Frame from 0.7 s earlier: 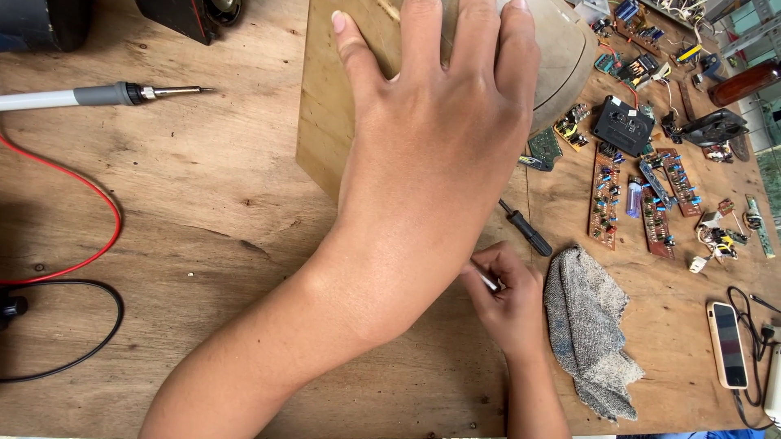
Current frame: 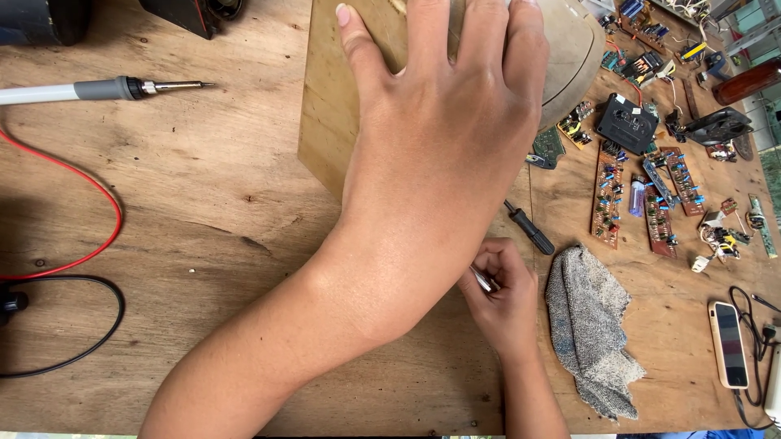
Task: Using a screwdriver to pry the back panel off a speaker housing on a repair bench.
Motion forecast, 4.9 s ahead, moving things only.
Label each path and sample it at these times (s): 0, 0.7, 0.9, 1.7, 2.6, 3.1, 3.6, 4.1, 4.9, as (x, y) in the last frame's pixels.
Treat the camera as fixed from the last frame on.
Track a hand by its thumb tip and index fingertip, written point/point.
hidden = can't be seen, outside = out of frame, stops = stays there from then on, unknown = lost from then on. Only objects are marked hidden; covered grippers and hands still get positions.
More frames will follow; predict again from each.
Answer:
clear-handled tester screwdriver: (483, 280) (478, 287) (494, 298) hidden (537, 259) (541, 261) (534, 256) (570, 236) (544, 243)
left hand: (476, 46)/(501, 34) (480, 53)/(501, 22) (482, 43)/(502, 23) (620, 285)/(501, 238) (514, 256)/(495, 278) (533, 271)/(480, 282) (527, 250)/(455, 269) (506, 240)/(625, 150) (502, 236)/(637, 132)
right hand: (457, 263)/(474, 267) (455, 270)/(471, 271) (474, 281)/(484, 279) (564, 277)/(565, 252) (529, 263)/(541, 247) (535, 265)/(543, 250) (528, 261)/(541, 252) (542, 252)/(560, 239) (525, 258)/(539, 243)

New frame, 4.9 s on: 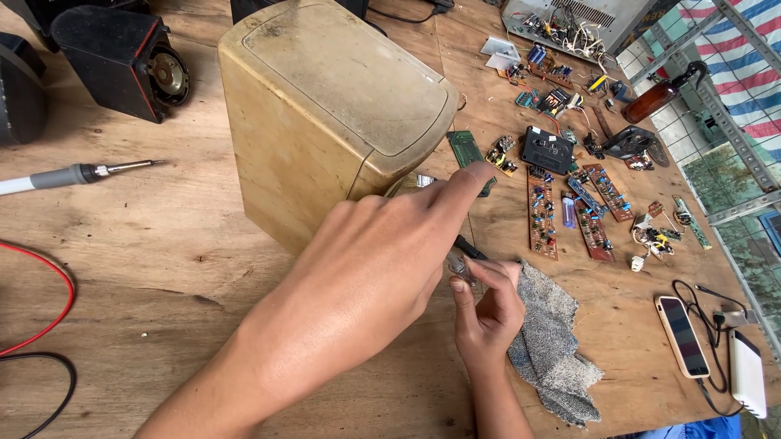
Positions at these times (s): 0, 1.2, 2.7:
clear-handled tester screwdriver: (456, 263) (475, 248) (453, 242)
left hand: (405, 262)/(480, 168) (308, 113)/(308, 127) (428, 192)/(386, 75)

